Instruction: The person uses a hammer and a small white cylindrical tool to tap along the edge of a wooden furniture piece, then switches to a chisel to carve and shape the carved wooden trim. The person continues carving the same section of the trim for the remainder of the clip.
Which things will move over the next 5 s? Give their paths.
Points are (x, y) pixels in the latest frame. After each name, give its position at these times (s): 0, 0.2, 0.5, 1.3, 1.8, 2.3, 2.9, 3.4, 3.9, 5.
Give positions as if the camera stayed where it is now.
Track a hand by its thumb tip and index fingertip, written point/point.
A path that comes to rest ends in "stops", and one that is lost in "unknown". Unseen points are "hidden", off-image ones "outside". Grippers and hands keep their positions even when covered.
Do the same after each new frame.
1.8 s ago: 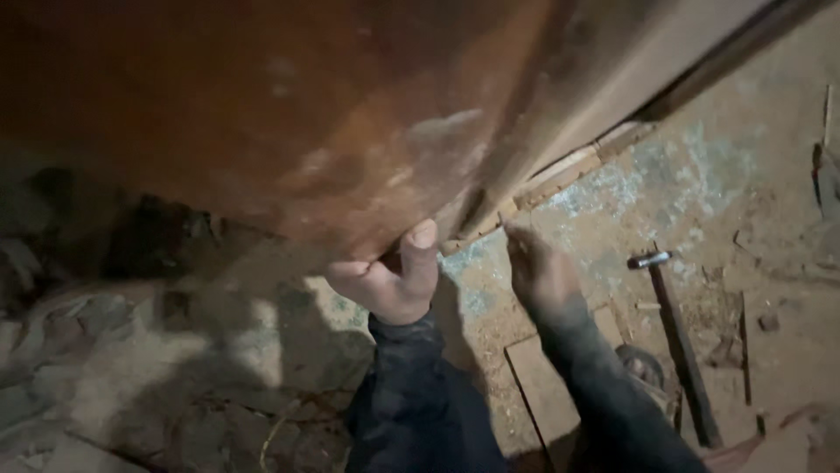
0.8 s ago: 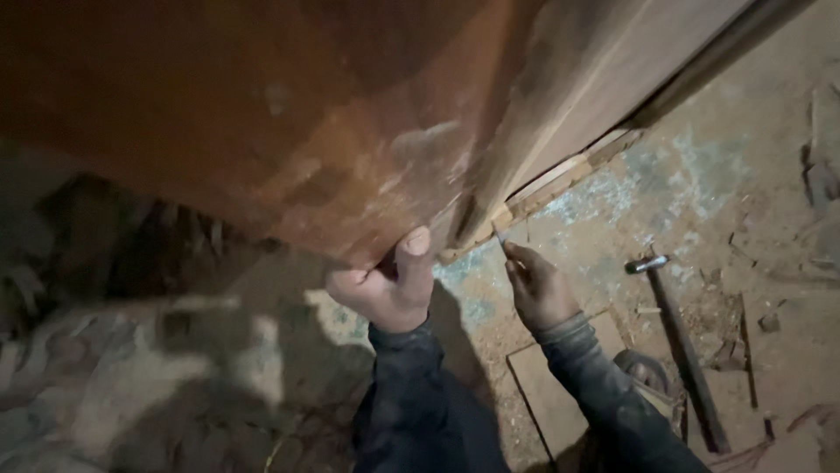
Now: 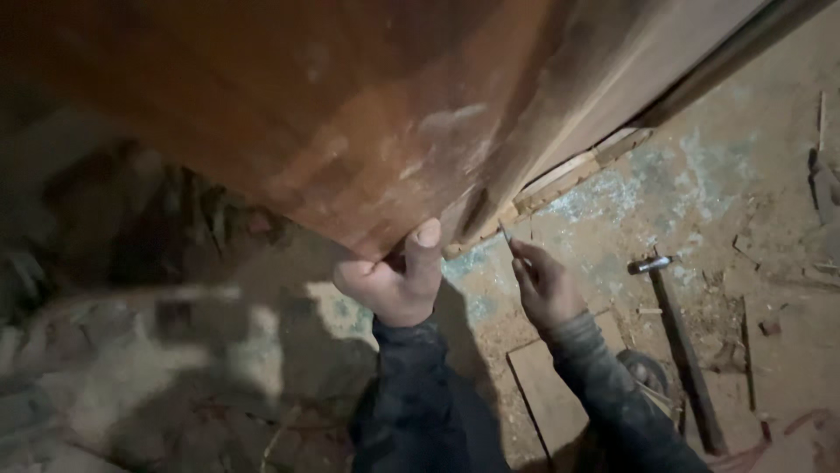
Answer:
left hand: (427, 227)/(412, 218) (426, 228)/(407, 215) (428, 227)/(409, 223) (432, 230)/(405, 223) (430, 233)/(412, 230) (429, 227)/(408, 224) (428, 233)/(400, 223) (426, 233)/(406, 226) (426, 241)/(402, 237) (420, 234)/(409, 227)

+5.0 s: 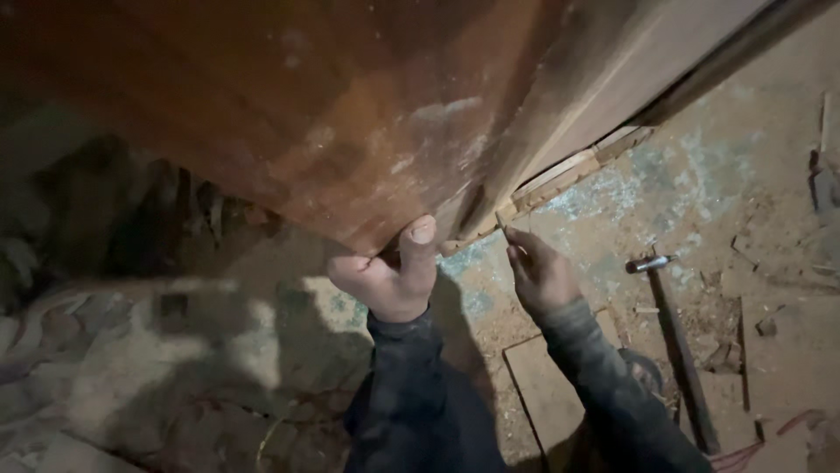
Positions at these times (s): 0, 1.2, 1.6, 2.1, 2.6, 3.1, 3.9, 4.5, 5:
small thin metal chisel: (503, 225) (492, 239) (493, 237) (496, 229) (490, 238) (490, 236) (487, 237) (485, 242) (486, 231)
left hand: (423, 223)/(412, 217) (423, 224)/(410, 224) (424, 222)/(409, 211) (425, 219)/(414, 214) (423, 223)/(407, 209) (422, 222)/(406, 213) (419, 223)/(403, 214) (416, 226)/(394, 216) (415, 225)/(398, 221)
right hand: (511, 248)/(512, 231) (502, 261)/(501, 242) (504, 259)/(503, 240) (502, 253)/(502, 235) (501, 255)/(502, 235) (499, 258)/(498, 239) (498, 270)/(494, 246) stops

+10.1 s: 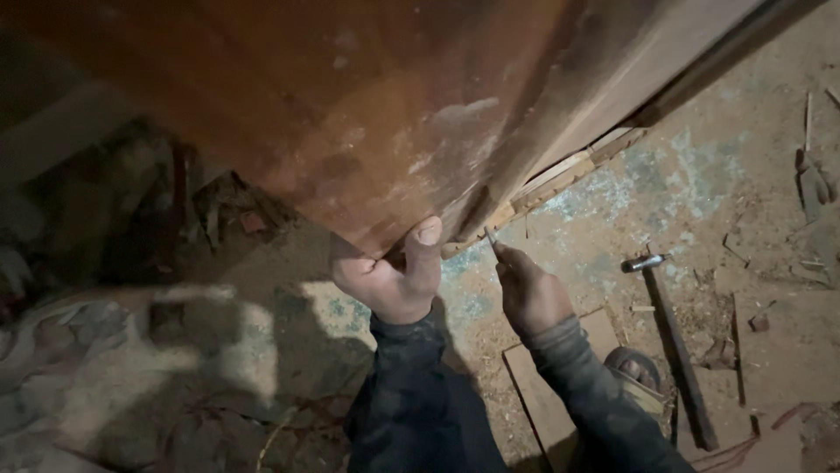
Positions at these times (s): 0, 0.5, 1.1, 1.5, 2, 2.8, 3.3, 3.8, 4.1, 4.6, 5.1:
small thin metal chisel: (491, 239) (500, 235) (499, 227) (503, 223) (500, 230) (504, 226) (503, 223) (502, 231) (504, 223) (503, 233) (505, 223)

